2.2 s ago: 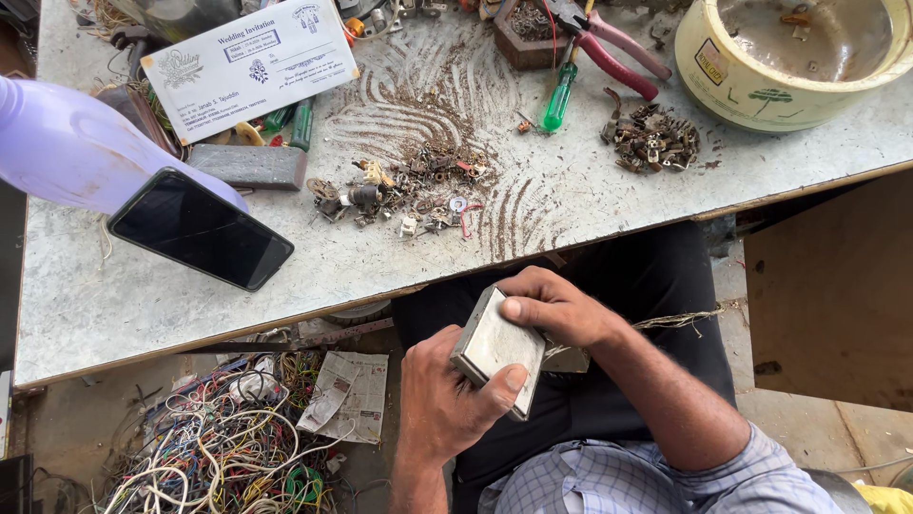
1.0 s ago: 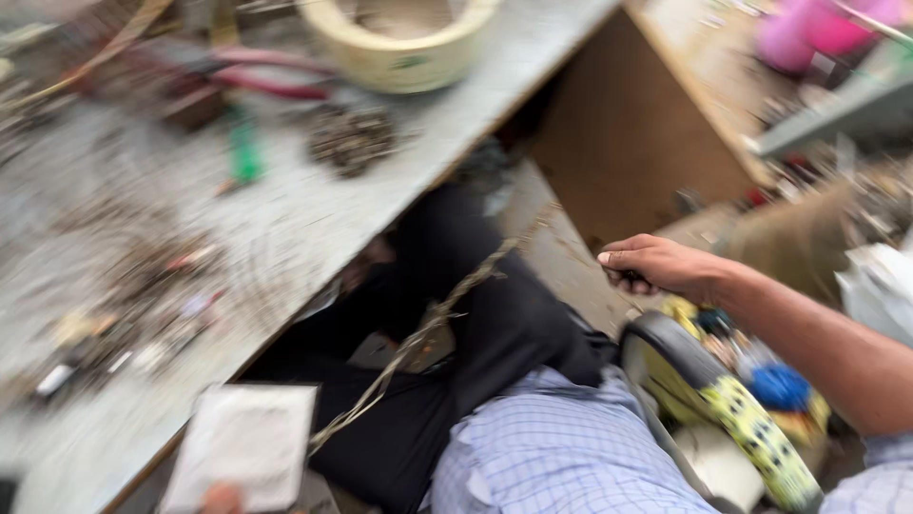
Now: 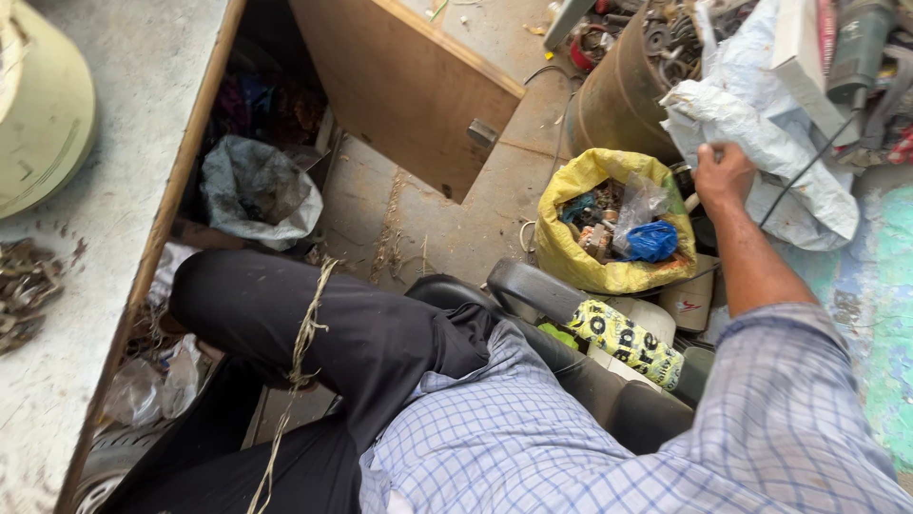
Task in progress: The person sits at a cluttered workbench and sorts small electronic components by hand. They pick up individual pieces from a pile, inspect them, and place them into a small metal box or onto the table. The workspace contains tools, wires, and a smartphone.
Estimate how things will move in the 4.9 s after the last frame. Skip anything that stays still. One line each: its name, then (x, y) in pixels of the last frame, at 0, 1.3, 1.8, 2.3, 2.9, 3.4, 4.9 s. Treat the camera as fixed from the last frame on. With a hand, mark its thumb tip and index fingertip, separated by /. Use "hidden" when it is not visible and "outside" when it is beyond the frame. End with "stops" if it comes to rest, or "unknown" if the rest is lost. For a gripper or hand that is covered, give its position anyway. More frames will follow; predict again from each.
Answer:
flat metal box: hidden (387, 200) (272, 72) outside outside hidden hidden
right hand: (698, 137)/(706, 133) (419, 164)/(401, 173) unknown

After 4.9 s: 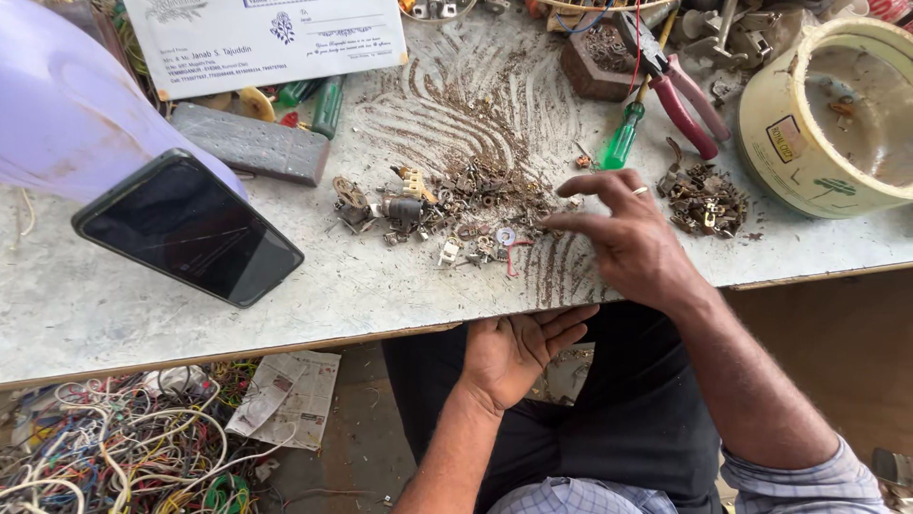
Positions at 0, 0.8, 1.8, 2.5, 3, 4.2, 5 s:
left hand: (492, 277)/(562, 272) (489, 280)/(557, 273) (501, 275)/(571, 276) (499, 276)/(567, 276) (503, 275)/(571, 277) (506, 278)/(564, 276) (517, 282)/(557, 288)
right hand: (594, 228)/(541, 222) (617, 253)/(574, 247) (603, 240)/(580, 230) (578, 257)/(578, 248) (601, 252)/(614, 236) (606, 253)/(580, 225) (571, 259)/(540, 229)

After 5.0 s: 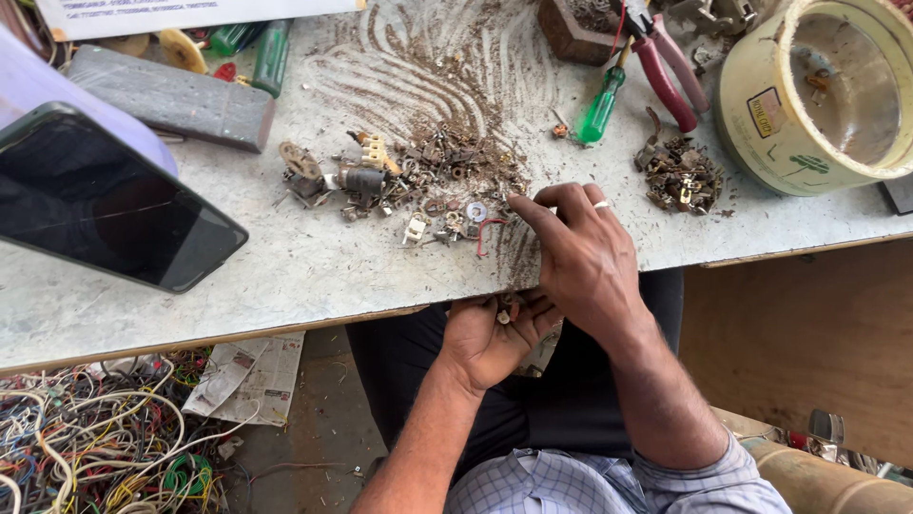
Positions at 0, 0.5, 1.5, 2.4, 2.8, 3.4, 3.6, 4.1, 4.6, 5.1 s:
short red wire piece: (482, 233) (482, 234) (506, 268) (499, 325) stops
left hand: (489, 261)/(532, 267) (487, 260)/(532, 262) (488, 261)/(527, 263) (483, 259)/(554, 262) (484, 257)/(557, 256) (476, 260)/(546, 257) (471, 259)/(546, 257) (471, 256)/(547, 254) (475, 254)/(550, 253) (469, 259)/(540, 251)
right hand: (549, 238)/(517, 204) (540, 239)/(505, 216) (529, 262)/(515, 244) (595, 275)/(582, 268) (598, 265)/(586, 256) (551, 209)/(524, 193) (555, 216)/(530, 199) (564, 216)/(542, 202) (586, 236)/(570, 227) (567, 243)/(522, 216)

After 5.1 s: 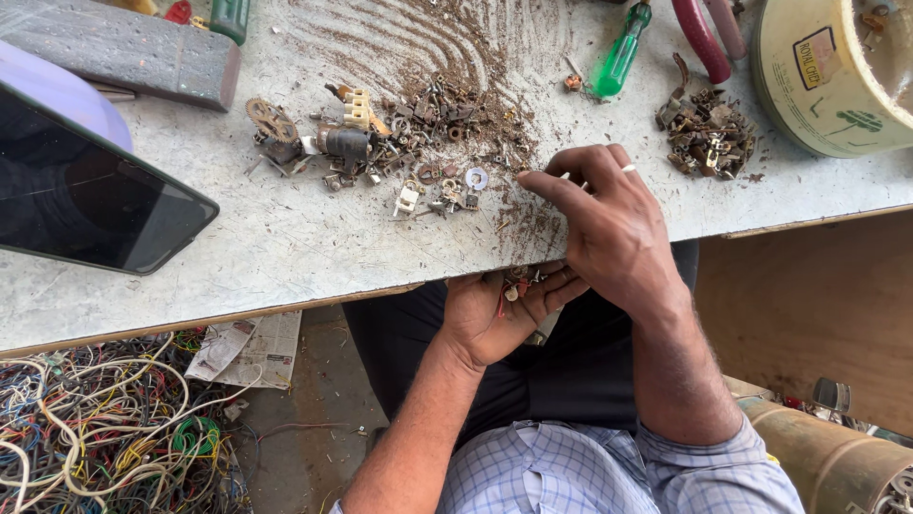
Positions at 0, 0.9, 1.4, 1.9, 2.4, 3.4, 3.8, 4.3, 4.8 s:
left hand: (470, 228)/(551, 219) (480, 237)/(529, 234) (487, 227)/(555, 228) (484, 226)/(557, 227) (482, 230)/(551, 227) (487, 226)/(546, 229) (483, 222)/(552, 222) stops
right hand: (582, 211)/(532, 180) (553, 319)/(517, 281) (562, 156)/(523, 139) (576, 163)/(552, 153) (593, 157)/(580, 147) (554, 177)/(560, 169) (593, 179)/(587, 165) (573, 155)/(544, 145) (548, 129)/(530, 131)

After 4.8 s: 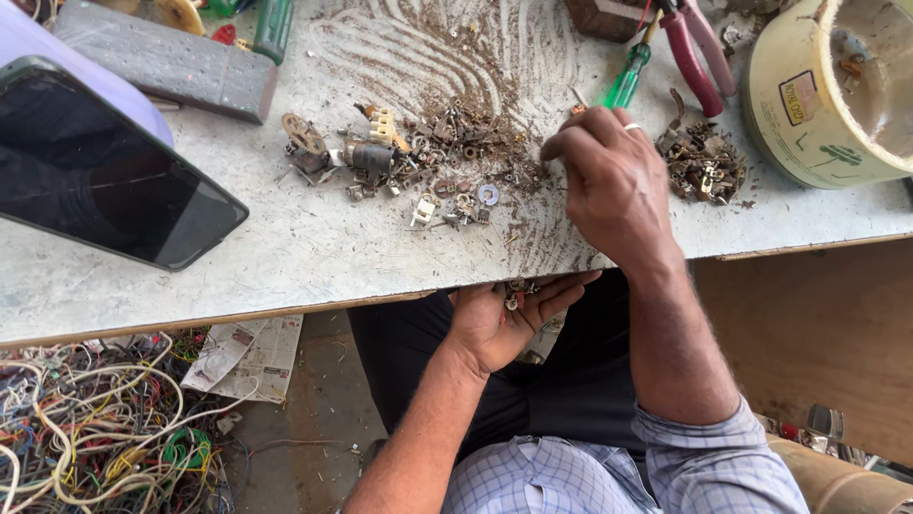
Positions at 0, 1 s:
right hand: (561, 148)/(545, 149) (614, 180)/(620, 176)

